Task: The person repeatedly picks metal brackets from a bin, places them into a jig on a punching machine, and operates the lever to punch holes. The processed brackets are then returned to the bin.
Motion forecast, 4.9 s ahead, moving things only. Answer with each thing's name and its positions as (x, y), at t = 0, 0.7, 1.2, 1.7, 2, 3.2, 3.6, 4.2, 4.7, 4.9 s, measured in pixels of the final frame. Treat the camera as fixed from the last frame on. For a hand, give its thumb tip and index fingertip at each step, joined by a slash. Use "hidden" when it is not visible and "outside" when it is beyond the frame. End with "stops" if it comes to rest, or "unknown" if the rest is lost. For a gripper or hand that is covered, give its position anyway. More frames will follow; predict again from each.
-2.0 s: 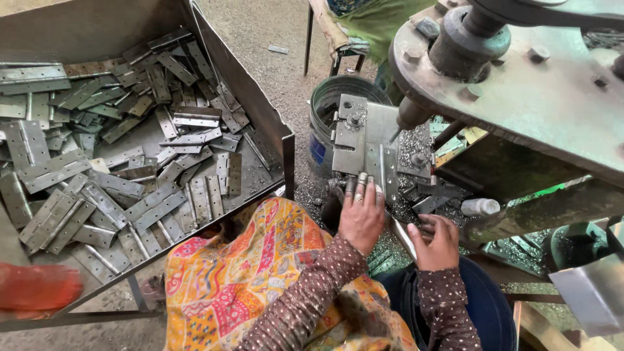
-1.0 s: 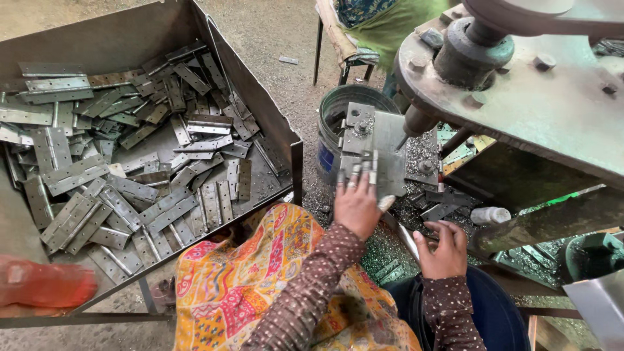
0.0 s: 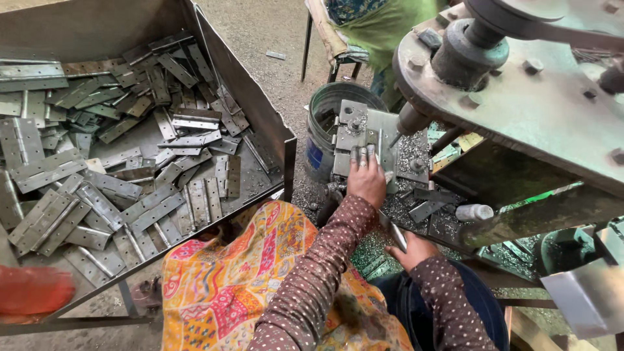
metal machine lever: (394, 231) (393, 231) (380, 241) (377, 244) (378, 235) (381, 211) (374, 214) (377, 220) (371, 227) (368, 225)
steel hinge: (377, 151) (382, 137) (381, 135) (380, 124) (380, 129) (384, 123) stops
steel hinge: (205, 201) (205, 201) (205, 201) (205, 201) (205, 201) hidden hidden (189, 208) (196, 203) (192, 203)
left hand: (378, 171)/(373, 160) (380, 173)/(377, 161) (375, 175)/(373, 166) (379, 158)/(379, 153) (362, 173)/(359, 157) (233, 171)/(225, 157) (229, 168)/(223, 154) (177, 220)/(178, 211) (182, 209)/(189, 203) (180, 202)/(184, 194)
right hand: (389, 249)/(407, 243) (389, 251)/(407, 248) (379, 262)/(395, 254) (377, 268)/(391, 261) (403, 245)/(414, 243) (435, 232)/(446, 230) (423, 230)/(432, 228) (423, 227)/(433, 225) (416, 226)/(426, 226) (413, 227)/(422, 227)

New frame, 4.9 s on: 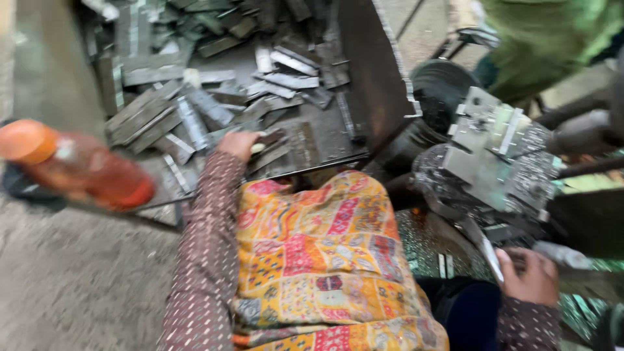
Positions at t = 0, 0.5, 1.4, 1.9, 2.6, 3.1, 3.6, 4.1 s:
metal machine lever: (482, 244) (514, 256) (607, 279) (607, 279) (607, 279) (607, 279) (607, 279) (527, 266)
steel hinge: (269, 149) (387, 149) (512, 179) (545, 229) (529, 218) (579, 240) (515, 186) (498, 173)
left hand: (255, 144)/(261, 137) (361, 146)/(362, 132) (501, 200)/(501, 187) (563, 267)/(557, 243) (533, 239)/(535, 222) (578, 269)/(572, 257) (497, 218)/(505, 193) (477, 196)/(470, 189)
right hand: (500, 254)/(508, 257) (490, 254)/(499, 253) (520, 253)/(538, 250) (581, 288)/(608, 291) (592, 293)/(604, 286) (605, 306)/(608, 293) (578, 280)/(581, 274) (468, 260)/(493, 245)

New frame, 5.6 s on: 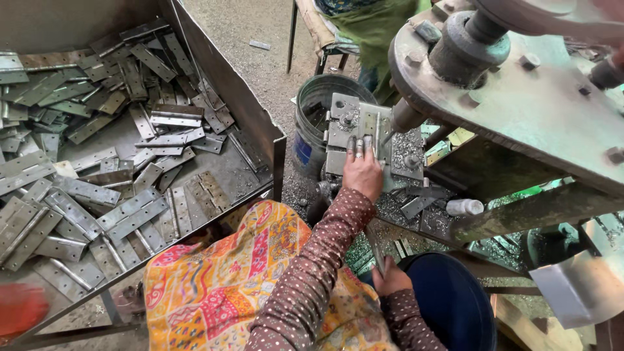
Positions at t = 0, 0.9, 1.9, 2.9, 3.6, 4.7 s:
metal machine lever: (374, 246) (382, 238) (414, 235) (382, 241) (390, 231) (379, 243)
steel hinge: (375, 132) (375, 127) (368, 151) (373, 161) (372, 144) (377, 127)
left hand: (375, 163)/(369, 155) (370, 158)/(366, 157) (370, 157)/(370, 143) (374, 182)/(370, 172) (372, 165)/(366, 157) (374, 169)/(373, 160)
right hand: (373, 264)/(386, 259) (379, 256)/(395, 254) (416, 228)/(428, 221) (378, 260)/(395, 243) (382, 247)/(401, 238) (371, 262)/(386, 250)

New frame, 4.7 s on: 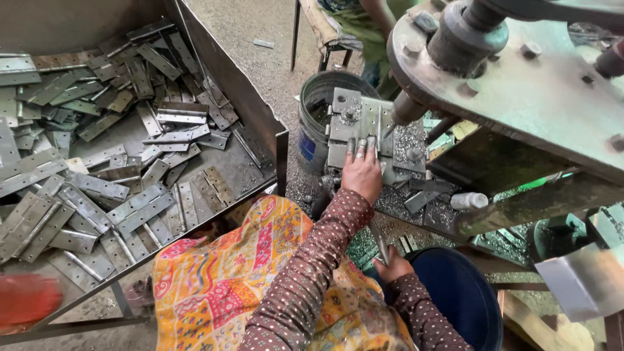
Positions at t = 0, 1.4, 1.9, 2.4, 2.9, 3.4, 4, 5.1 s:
metal machine lever: (379, 241) (380, 234) (383, 214) (387, 214) (378, 216) (387, 223) (384, 228) (381, 235)
steel hinge: (377, 128) (376, 123) (376, 114) stops
rusty steel hinge: (213, 189) (213, 189) (207, 191) (202, 193) (199, 190) (344, 180) (373, 152) (375, 155)
left hand: (374, 168)/(373, 159) (364, 163)/(361, 159) (215, 179)/(209, 170) (203, 170)/(193, 159) (190, 183)/(193, 179) (354, 197)/(356, 183) (371, 180)/(369, 170) (373, 178)/(370, 172)
right hand: (373, 261)/(388, 249) (371, 259)/(379, 249) (397, 230)/(405, 221) (398, 228)/(408, 223) (387, 229)/(400, 225) (387, 236)/(400, 227) (385, 243)/(398, 237) (377, 253)/(393, 248)

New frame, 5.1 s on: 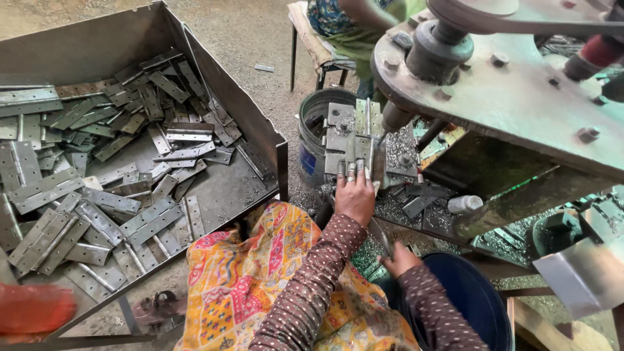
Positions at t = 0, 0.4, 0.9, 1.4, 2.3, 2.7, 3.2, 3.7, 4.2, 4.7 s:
metal machine lever: (380, 237) (379, 246) (388, 227) (387, 224) (381, 243) (384, 224) (396, 229) (394, 226) (395, 228) (380, 242)
rusty steel hinge: (369, 159) (368, 149) (371, 132) (370, 133) (371, 123) (370, 128) (382, 185) (349, 157) (371, 161) (371, 152)
left hand: (367, 181)/(364, 176) (367, 171)/(363, 163) (371, 168)/(367, 165) (368, 168)/(364, 166) (368, 156)/(364, 157) (368, 162)/(362, 166) (372, 186)/(369, 178) (368, 169)/(369, 157) (372, 183)/(367, 163) (370, 177)/(366, 165)
right hand: (377, 255)/(394, 250) (376, 262)/(389, 255) (383, 248)/(401, 238) (383, 245)/(401, 237) (378, 259)/(391, 254) (393, 231)/(405, 226) (405, 217)/(417, 209) (406, 217)/(417, 209) (403, 219)/(413, 212) (374, 261)/(387, 251)

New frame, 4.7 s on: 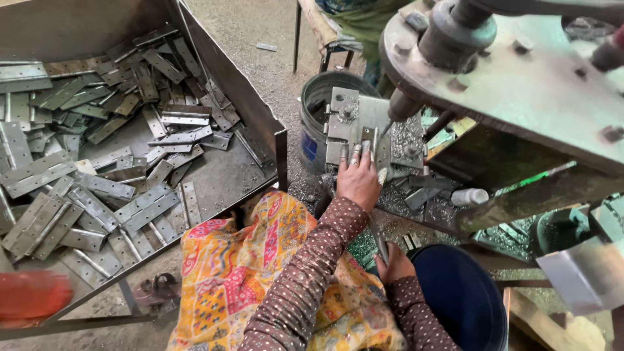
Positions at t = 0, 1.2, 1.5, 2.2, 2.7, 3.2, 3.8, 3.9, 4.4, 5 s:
metal machine lever: (379, 240) (382, 241) (380, 241) (386, 240) (391, 213) (396, 208) (399, 209) (400, 210) (390, 215) (387, 219)
rusty steel hinge: (373, 148) (375, 128) (375, 129) (369, 116) (377, 115) stops
steel hinge: (185, 206) (185, 206) (185, 206) (183, 209) (181, 211) (214, 183) (213, 172) (215, 176) (183, 185) (254, 181)
left hand: (372, 175)/(367, 162) (372, 158)/(371, 151) (372, 165)/(370, 156) (365, 164)/(361, 168) (202, 206)/(190, 202) (223, 197)/(227, 196) (209, 155)/(208, 150) (208, 159)/(207, 154) (193, 180)/(195, 175) (227, 174)/(209, 160)
right hand: (372, 258)/(385, 249) (379, 257)/(393, 254) (376, 259)/(388, 254) (380, 255)/(391, 256) (408, 223)/(422, 216) (416, 219)/(427, 214) (418, 223)/(426, 219) (417, 222)/(425, 217) (403, 223)/(413, 217) (400, 229)/(408, 220)

